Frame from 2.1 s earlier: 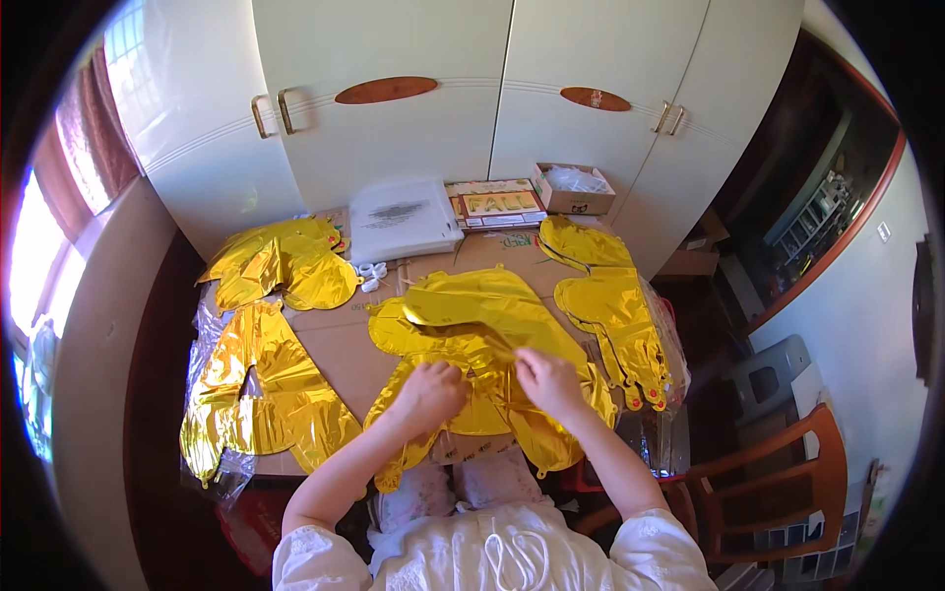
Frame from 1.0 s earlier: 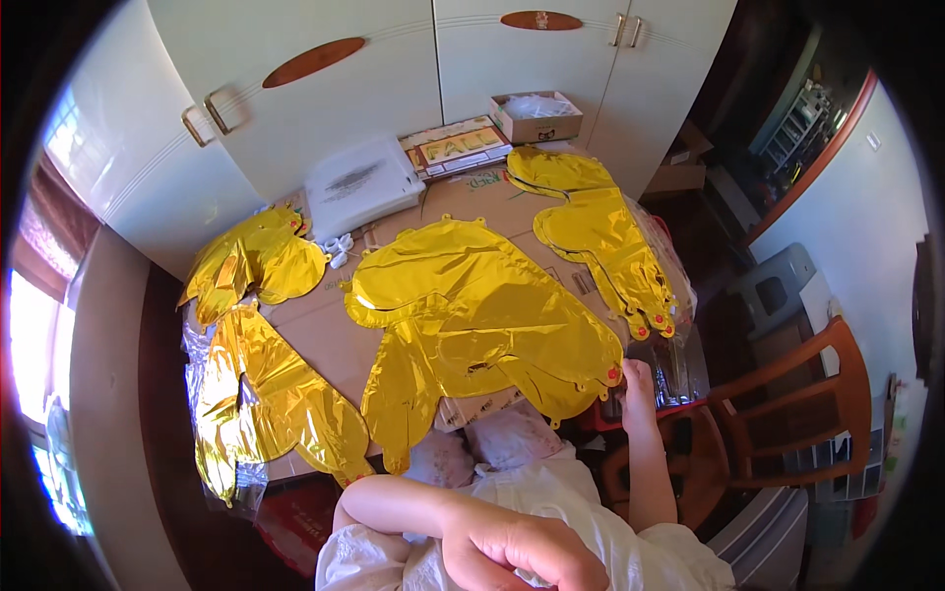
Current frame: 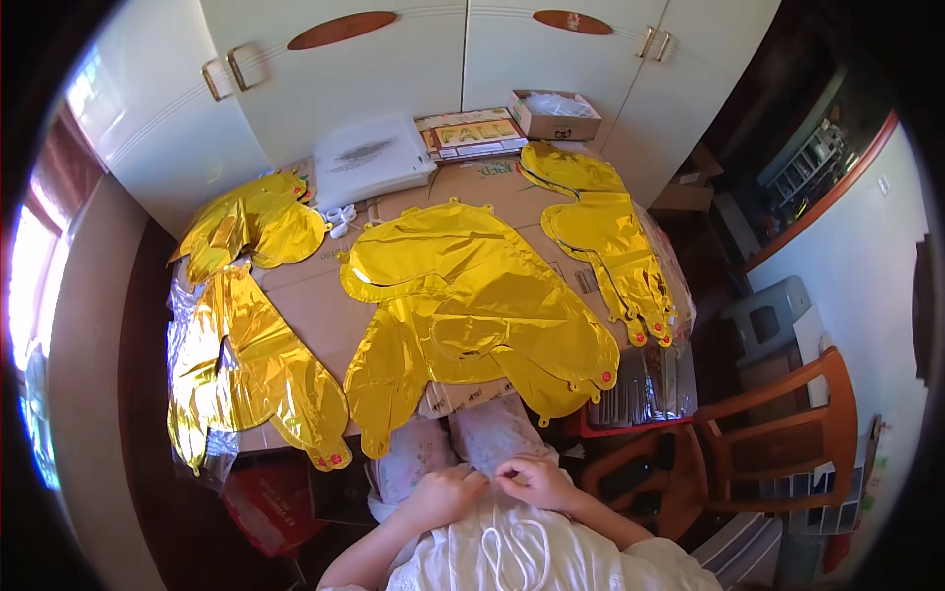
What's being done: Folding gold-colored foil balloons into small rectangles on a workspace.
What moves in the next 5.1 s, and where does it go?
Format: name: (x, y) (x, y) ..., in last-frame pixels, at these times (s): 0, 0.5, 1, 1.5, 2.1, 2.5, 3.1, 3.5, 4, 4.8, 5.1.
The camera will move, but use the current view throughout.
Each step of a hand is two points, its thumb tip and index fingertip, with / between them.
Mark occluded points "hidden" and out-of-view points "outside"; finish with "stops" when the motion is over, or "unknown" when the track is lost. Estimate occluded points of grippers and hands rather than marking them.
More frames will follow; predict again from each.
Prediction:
left hand: (480, 494)/(483, 479) (334, 509)/(329, 509) (392, 470)/(385, 463) (530, 411)/(540, 408) (554, 396)/(565, 396) (582, 373)/(593, 376) (579, 381)/(591, 394) (577, 386)/(590, 401) (486, 343)/(465, 332) (445, 316)/(432, 316) (445, 314)/(433, 315)
right hand: (498, 485)/(498, 474) (560, 377)/(558, 348) (551, 401)/(547, 389) (540, 398)/(539, 379) (609, 390)/(601, 383) (619, 369)/(627, 358) (615, 375)/(628, 360) (614, 378)/(627, 363) stops

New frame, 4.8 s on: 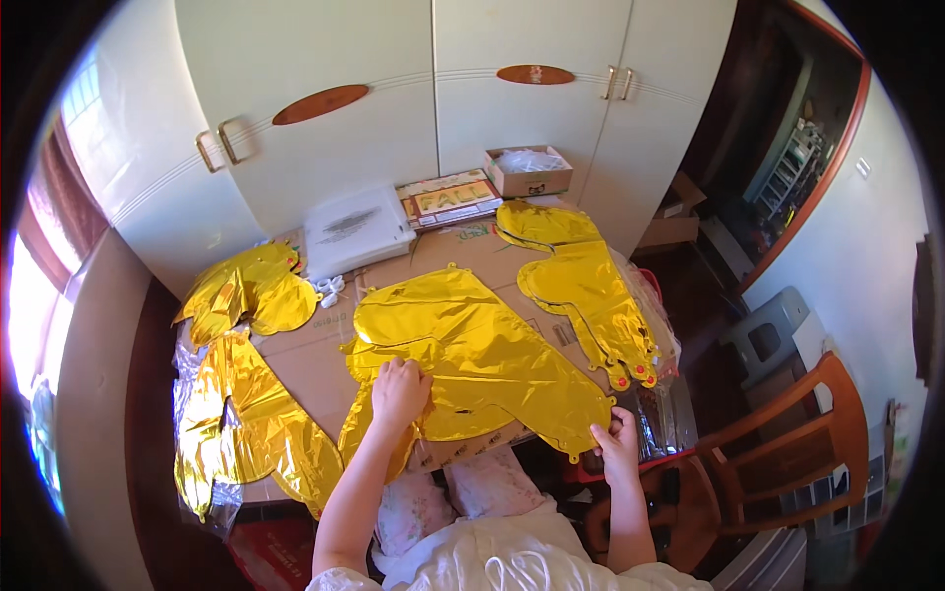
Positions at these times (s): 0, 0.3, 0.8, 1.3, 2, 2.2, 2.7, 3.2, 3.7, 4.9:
gold foil letter balloon stack: (462, 359) (465, 358) (466, 358) (466, 356) (463, 354) (465, 355) (449, 356) (437, 355) (433, 360) (447, 358)
left hand: (429, 378)/(417, 378) (429, 376)/(418, 377) (429, 376)/(419, 375) (427, 377)/(419, 375) (505, 382)/(508, 346) (495, 378)/(504, 346) (496, 380)/(503, 344) (473, 378)/(464, 353) (360, 425)/(328, 409) (336, 367)/(355, 362)
right hand: (593, 425)/(608, 409) (593, 424)/(609, 408) (594, 422)/(609, 408) (600, 420)/(599, 407) (580, 426)/(582, 412) (570, 432)/(574, 417) (575, 391)/(581, 366) (472, 329)/(463, 317) (416, 352)/(401, 336) (414, 352)/(403, 331)

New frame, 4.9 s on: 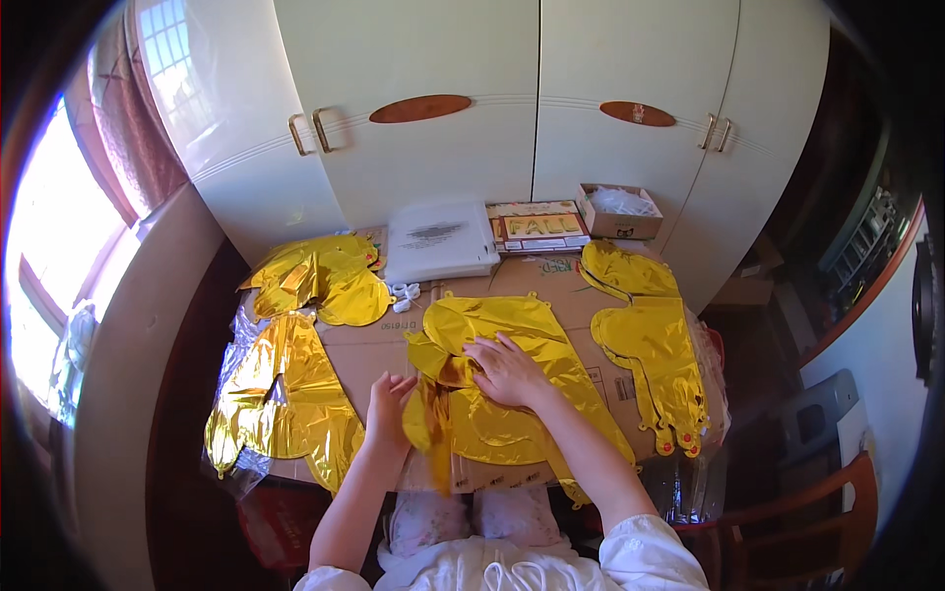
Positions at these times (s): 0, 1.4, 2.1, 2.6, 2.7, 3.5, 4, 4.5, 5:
left hand: (394, 373)/(415, 371) (486, 339)/(461, 326) (473, 387)/(463, 345) (460, 382)/(452, 342) (456, 391)/(452, 351) (477, 415)/(468, 366) (477, 407)/(463, 359) (465, 388)/(454, 356) (463, 419)/(456, 353)
right hand: (474, 374)/(468, 352) (491, 345)/(497, 317) (482, 358)/(485, 319) (480, 363)/(474, 344) (481, 361)/(474, 343) (487, 357)/(476, 345) (482, 362)/(475, 349) (478, 378)/(472, 347) (477, 377)/(473, 345)

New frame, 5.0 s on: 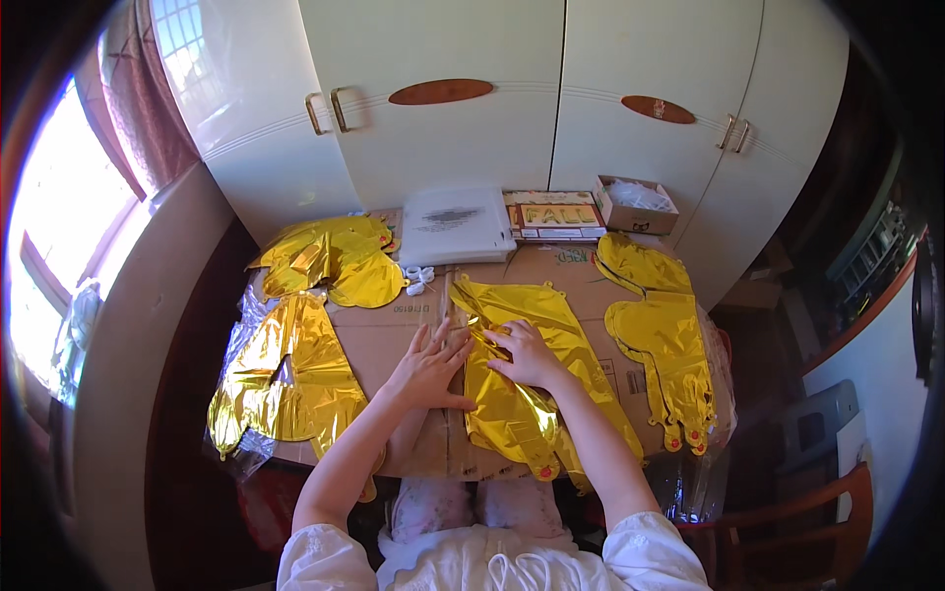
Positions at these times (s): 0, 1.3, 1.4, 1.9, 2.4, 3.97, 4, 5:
left hand: (474, 406)/(469, 339) (468, 446)/(480, 405) (468, 450)/(480, 407) (457, 461)/(472, 417) (472, 400)/(476, 369) (468, 420)/(464, 360) (470, 421)/(468, 369) (477, 391)/(464, 338)

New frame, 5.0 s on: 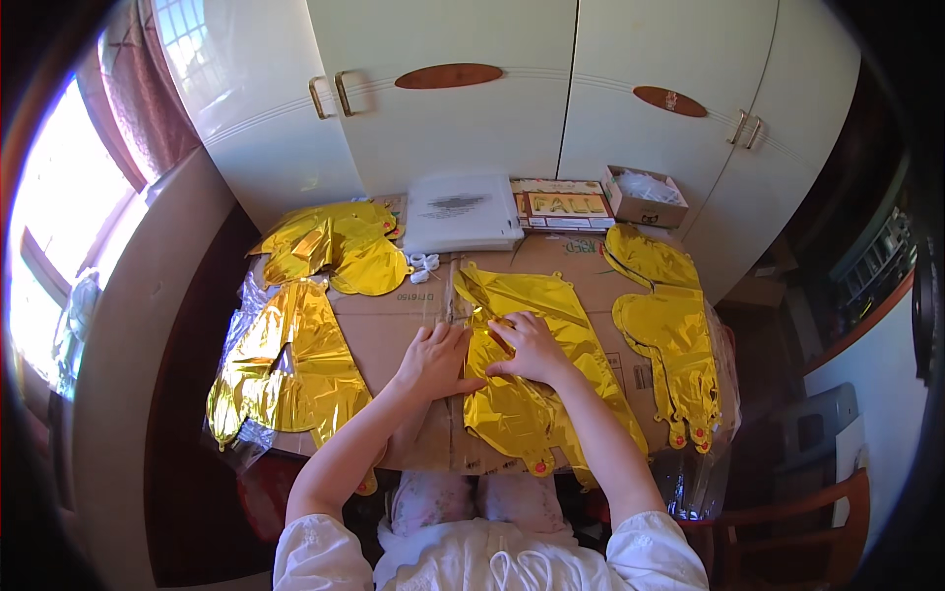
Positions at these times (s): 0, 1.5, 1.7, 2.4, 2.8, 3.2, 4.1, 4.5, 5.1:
right hand: (487, 373)/(491, 321) (522, 312)/(523, 308) (526, 310)/(528, 303) (499, 280)/(507, 271) (528, 293)/(538, 294) (510, 292)/(514, 297) (518, 308)/(528, 308) (514, 311)/(507, 285) (510, 306)/(512, 303)

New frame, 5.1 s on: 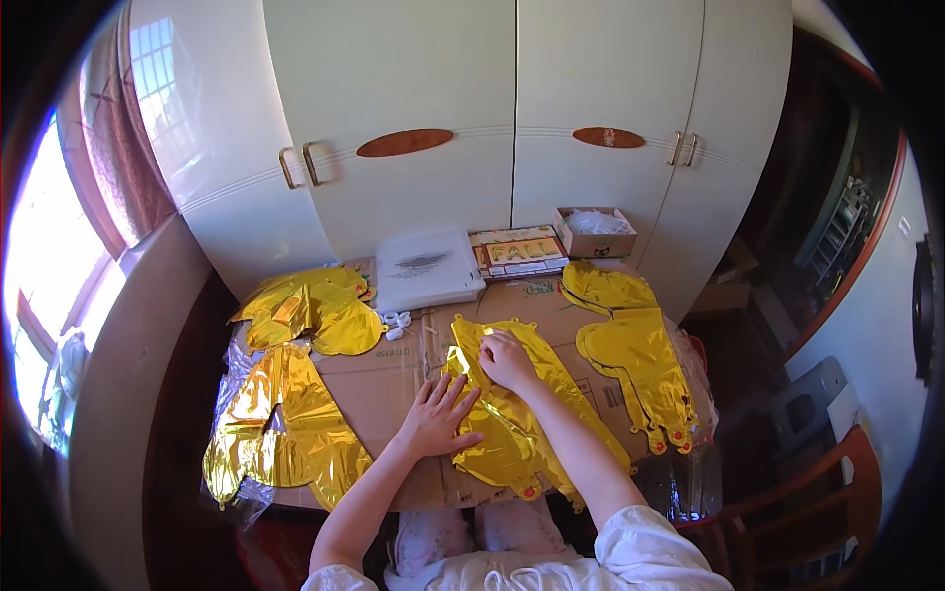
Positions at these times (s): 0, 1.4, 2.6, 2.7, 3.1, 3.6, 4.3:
gold foil letter balloon stack: (520, 406) (512, 405) (529, 412) (529, 412) (507, 404) (492, 419) (490, 423)
left hand: (481, 436)/(476, 388) (492, 413)/(478, 369) (488, 414)/(478, 368) (488, 414)/(477, 369) (489, 414)/(477, 368) (470, 404)/(473, 371) (487, 410)/(473, 371)
right hand: (481, 352)/(482, 349) (458, 356)/(454, 336) (615, 486)/(615, 475) (610, 486)/(614, 471) (556, 486)/(558, 475) (481, 513)/(479, 502) (485, 518)/(482, 495)

